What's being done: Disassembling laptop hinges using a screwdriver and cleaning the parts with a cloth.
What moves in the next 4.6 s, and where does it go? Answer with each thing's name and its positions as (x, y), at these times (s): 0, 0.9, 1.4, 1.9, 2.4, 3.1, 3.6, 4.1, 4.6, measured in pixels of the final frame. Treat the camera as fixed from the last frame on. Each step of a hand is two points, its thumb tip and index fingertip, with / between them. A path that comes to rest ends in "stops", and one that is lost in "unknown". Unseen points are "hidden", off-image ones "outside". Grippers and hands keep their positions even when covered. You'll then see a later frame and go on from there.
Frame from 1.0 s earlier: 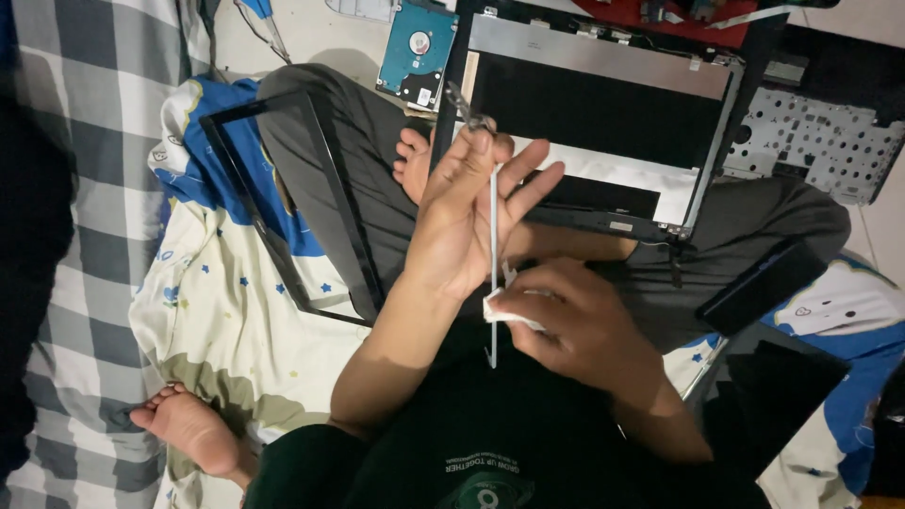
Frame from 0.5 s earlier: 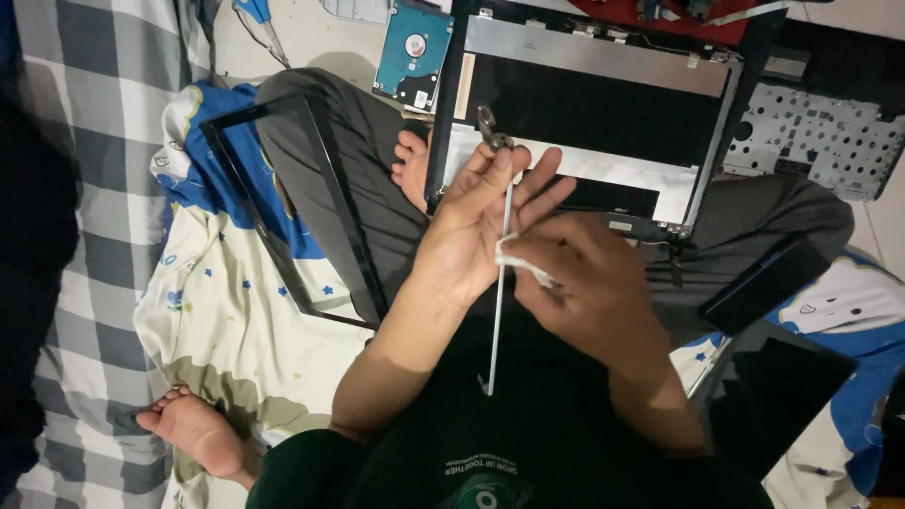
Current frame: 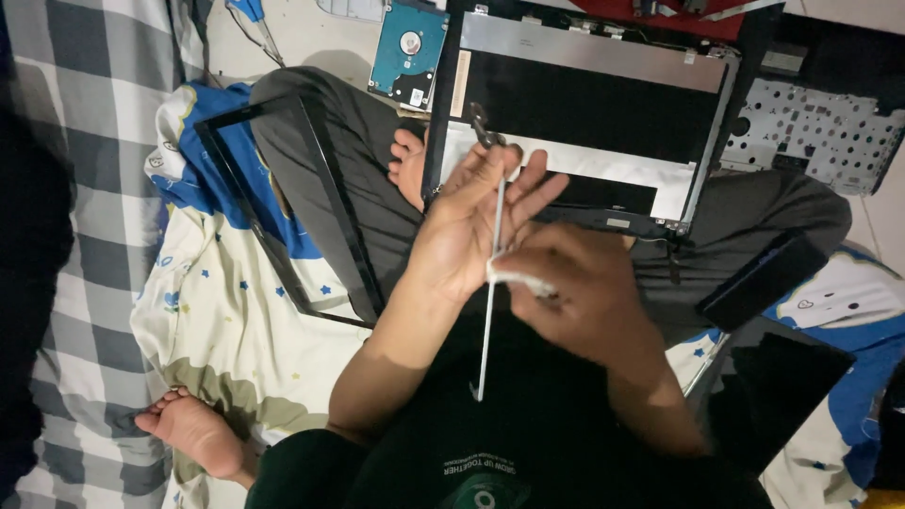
long metal laptop hinge bracket: (496, 240) (492, 241) (498, 250) (495, 243) (494, 241) (487, 247) (479, 246) (484, 242) (436, 230)
small white cloth: (512, 279) (499, 314) (505, 325) (506, 319) (505, 320) (502, 329) (494, 323) (504, 312) (501, 342)
left hand: (495, 158)/(503, 158) (494, 155)/(499, 144) (495, 164)/(502, 158) (489, 162)/(494, 152) (484, 166)/(481, 156) (479, 172)/(481, 161) (470, 174)/(472, 160) (466, 170)/(475, 165) (371, 154)/(387, 131)
right hand: (508, 273)/(496, 266) (500, 309)/(476, 304) (503, 321)/(482, 315) (506, 317)/(485, 306) (512, 317)/(489, 301) (515, 322)/(492, 315) (503, 313)/(484, 305) (502, 310)/(489, 296) (501, 342)/(487, 332)

